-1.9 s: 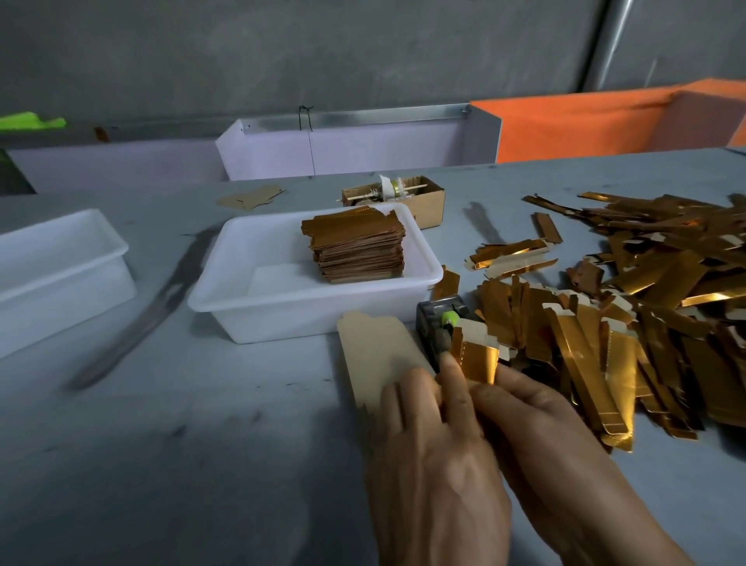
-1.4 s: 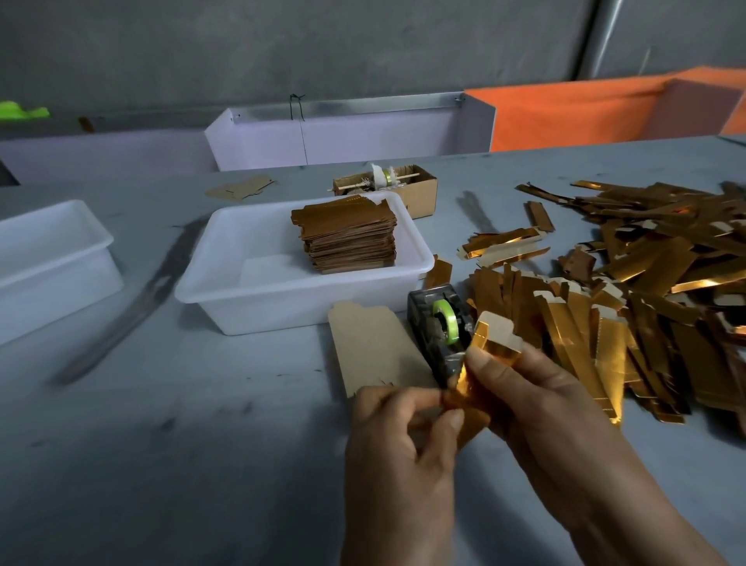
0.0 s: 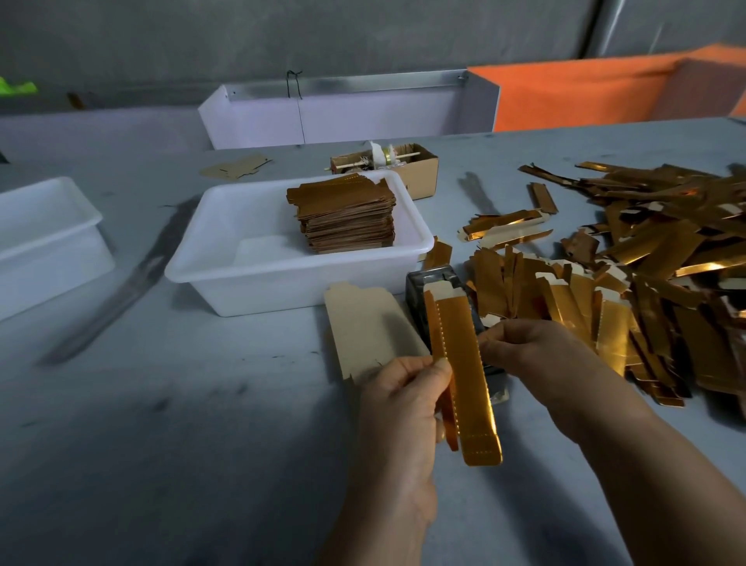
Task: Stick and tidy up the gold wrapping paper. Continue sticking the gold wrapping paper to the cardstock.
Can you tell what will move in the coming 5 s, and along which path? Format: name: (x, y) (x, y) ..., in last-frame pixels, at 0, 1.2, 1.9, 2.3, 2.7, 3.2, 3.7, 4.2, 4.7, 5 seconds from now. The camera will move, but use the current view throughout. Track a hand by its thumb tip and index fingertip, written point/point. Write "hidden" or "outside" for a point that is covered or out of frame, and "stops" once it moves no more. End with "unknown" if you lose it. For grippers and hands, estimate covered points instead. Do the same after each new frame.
gold foil carton blank: (463, 373) (482, 367) (483, 369) (490, 367) (487, 371) (484, 362) (489, 347) (479, 345) (485, 376) (582, 310)
left hand: (439, 361)/(450, 367) (465, 348)/(473, 351) (466, 352)/(474, 360) (481, 365)/(484, 360) (473, 368)/(490, 364) (465, 359)/(485, 376) (483, 370)/(496, 383) (459, 359)/(474, 371) (454, 362)/(485, 375) (387, 336)/(388, 339)
right hand: (470, 340)/(465, 352) (482, 371)/(485, 383) (548, 379)/(518, 369) (511, 382)/(469, 366) (483, 369)/(504, 343) (465, 371)/(490, 336) (468, 380)/(504, 330) (470, 388)/(461, 374) (495, 373)/(477, 383) (590, 274)/(588, 269)

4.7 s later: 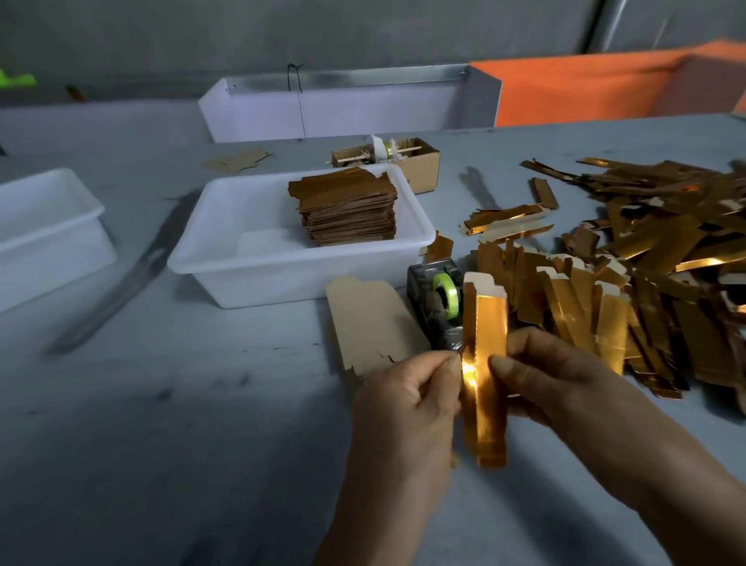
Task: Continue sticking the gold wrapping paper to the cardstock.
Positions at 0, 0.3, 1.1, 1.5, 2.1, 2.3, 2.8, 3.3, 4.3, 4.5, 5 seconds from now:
gold foil carton blank: (486, 368) (582, 303) (628, 286) hidden hidden hidden hidden hidden hidden hidden hidden
gold foil carton blank: (373, 327) (373, 327) (373, 327) (385, 327) (364, 312) (391, 283) (407, 337) (428, 351) (475, 398) (470, 392) (477, 360)
heap of folded gold cartons: (574, 309) (574, 309) (595, 292) (614, 286) (621, 296) stops
left hand: (456, 352)/(487, 364) (389, 327)/(390, 330) (370, 335)/(346, 331) (352, 324)/(351, 351) (345, 320)/(338, 334) (364, 313)/(363, 328) (461, 350)/(418, 317) (454, 342)/(442, 337) (461, 375)/(463, 373) (443, 364)/(443, 345) (444, 416)/(431, 402)
right hand: (496, 363)/(479, 373) (591, 267)/(590, 262) (516, 327)/(496, 278) (531, 287)/(512, 256) (541, 308)/(519, 286) (527, 303)/(503, 280) (475, 364)/(454, 360) (460, 373)/(464, 335) (473, 359)/(452, 349) (463, 352)/(453, 337) (453, 343)/(440, 357)

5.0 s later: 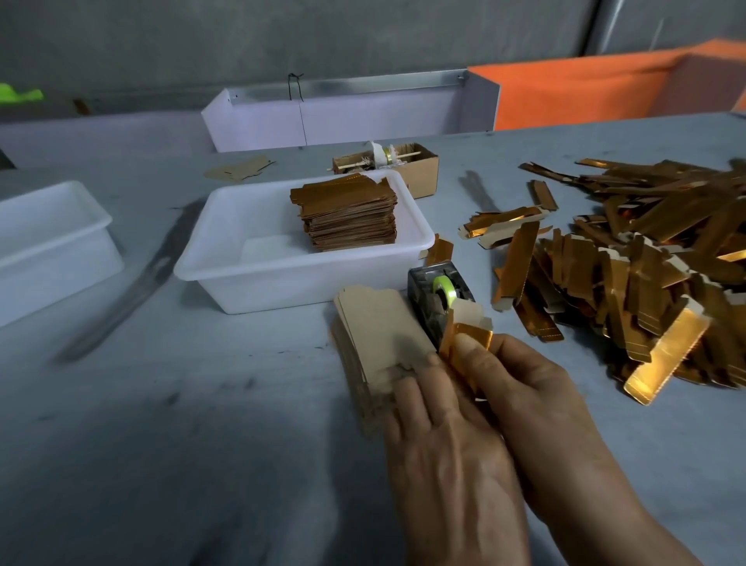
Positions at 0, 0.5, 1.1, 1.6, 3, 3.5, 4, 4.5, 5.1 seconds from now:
gold foil carton blank: (469, 356) (495, 424) (409, 349) (456, 344) (476, 352) (483, 366) (485, 368) (485, 369) (465, 317)
left hand: (444, 416)/(432, 402) (483, 414)/(487, 415) (393, 349)/(404, 352) (440, 339)/(451, 343) (462, 339)/(467, 343) (471, 354)/(474, 355) (478, 365)/(486, 361) (464, 357)/(486, 369) (447, 336)/(464, 336)
right hand: (451, 343)/(439, 357) (493, 364)/(477, 382) (465, 327)/(466, 339) (473, 330)/(470, 344) (501, 381)/(494, 368) (503, 362)/(480, 367) (483, 363)/(496, 329) (467, 361)/(495, 342) (496, 362)/(532, 338)

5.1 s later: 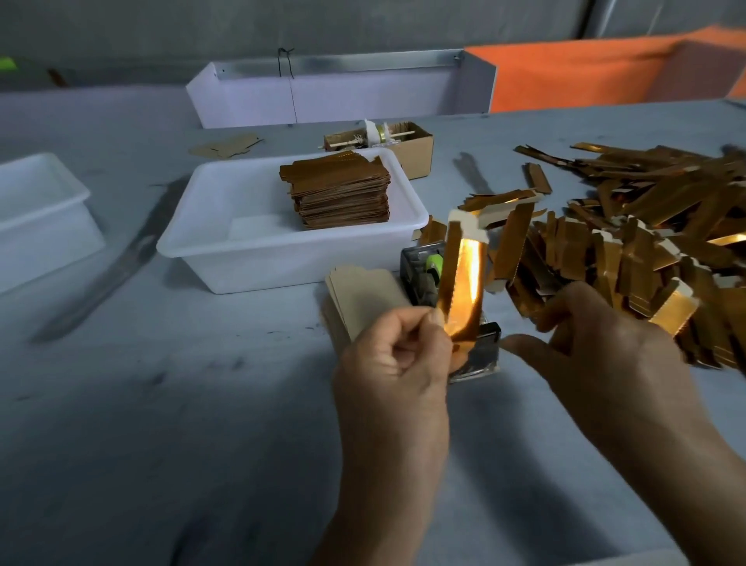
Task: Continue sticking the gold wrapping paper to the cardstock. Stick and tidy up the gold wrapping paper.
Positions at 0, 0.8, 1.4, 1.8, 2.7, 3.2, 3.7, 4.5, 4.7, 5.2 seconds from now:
gold foil carton blank: (462, 292) (479, 353) (550, 294) stops
gold foil carton blank: (366, 300) (366, 300) (379, 318) (367, 303) (445, 330) (443, 343) (441, 342) (470, 375) (464, 369) (480, 337)
left hand: (443, 312)/(459, 311) (449, 349)/(433, 327) (367, 311)/(346, 329) (334, 313)/(332, 320) (465, 340)/(431, 314) (465, 343)/(437, 314) (457, 331)/(473, 343) (452, 352)/(449, 354) (444, 349)/(440, 344) (463, 407)/(449, 407)
right hand: (491, 339)/(527, 316) (484, 350)/(462, 336) (546, 276)/(567, 250) (532, 280)/(529, 257) (490, 353)/(458, 338) (474, 354)/(471, 342) (449, 354)/(432, 314) (462, 348)/(443, 326) (468, 341)/(446, 325) (459, 334)/(440, 338)

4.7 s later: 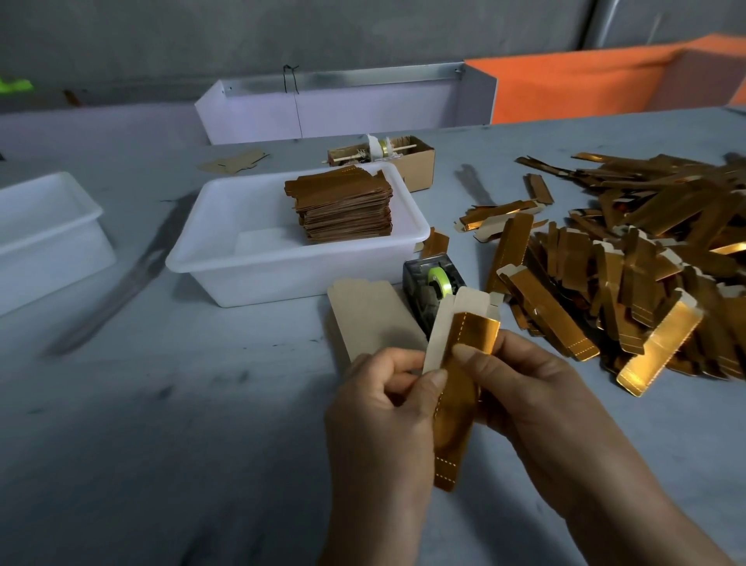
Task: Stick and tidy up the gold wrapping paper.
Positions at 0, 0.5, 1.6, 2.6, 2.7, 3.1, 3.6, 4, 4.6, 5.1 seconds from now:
gold foil carton blank: (460, 385) (476, 353) (420, 347) (448, 339) (452, 336) (466, 339) (472, 341) (476, 345) (483, 358) (491, 326)
left hand: (444, 363)/(440, 357) (464, 420)/(451, 420) (411, 347)/(416, 347) (437, 334)/(441, 334) (443, 329)/(450, 331) (452, 327)/(458, 327) (460, 329)/(463, 331) (469, 348)/(470, 343) (476, 348)/(486, 353) (476, 343)/(495, 351)
right hand: (466, 355)/(445, 339) (458, 348)/(439, 352) (461, 320)/(465, 336) (476, 334)/(477, 350) (474, 340)/(477, 351) (476, 351)/(476, 366) (526, 348)/(519, 351) (487, 343)/(467, 351) (476, 350)/(496, 323) (471, 343)/(504, 311)

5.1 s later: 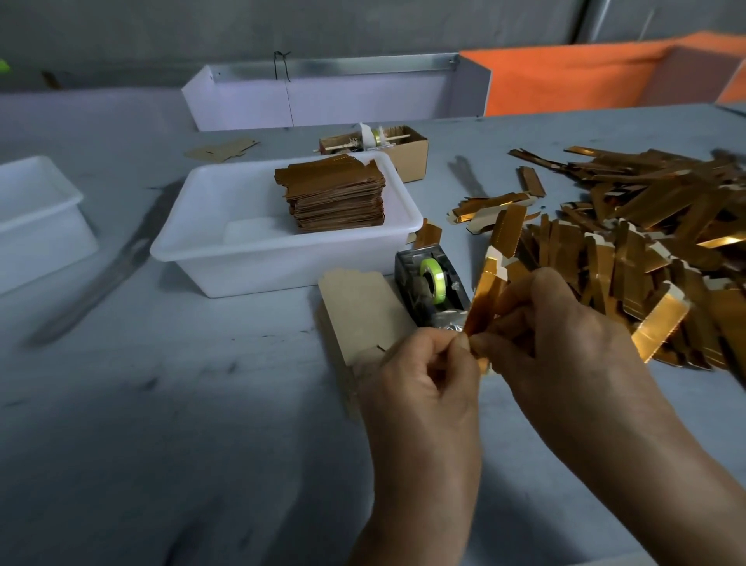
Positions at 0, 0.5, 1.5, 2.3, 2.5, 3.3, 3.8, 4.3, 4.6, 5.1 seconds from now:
gold foil carton blank: (484, 315) (465, 316) (541, 314) (549, 321) stops
gold foil carton blank: (366, 317) (366, 317) (366, 317) (435, 316) (429, 336) (428, 358) (465, 402) (462, 380) (474, 340) (480, 405)
left hand: (469, 333)/(487, 341) (445, 335)/(464, 346) (371, 328)/(333, 327) (411, 336)/(410, 345) (460, 347)/(428, 318) (441, 332)/(462, 373) (465, 383)/(484, 375) (447, 355)/(440, 336) (442, 404)/(433, 376) (462, 393)/(455, 383)
right hand: (463, 333)/(497, 301) (499, 338)/(502, 317) (556, 297)/(578, 264) (476, 341)/(451, 322) (476, 362)/(453, 352) (422, 372)/(421, 327) (470, 368)/(443, 359) (459, 342)/(451, 338) (459, 344)/(443, 353) (469, 334)/(456, 356)

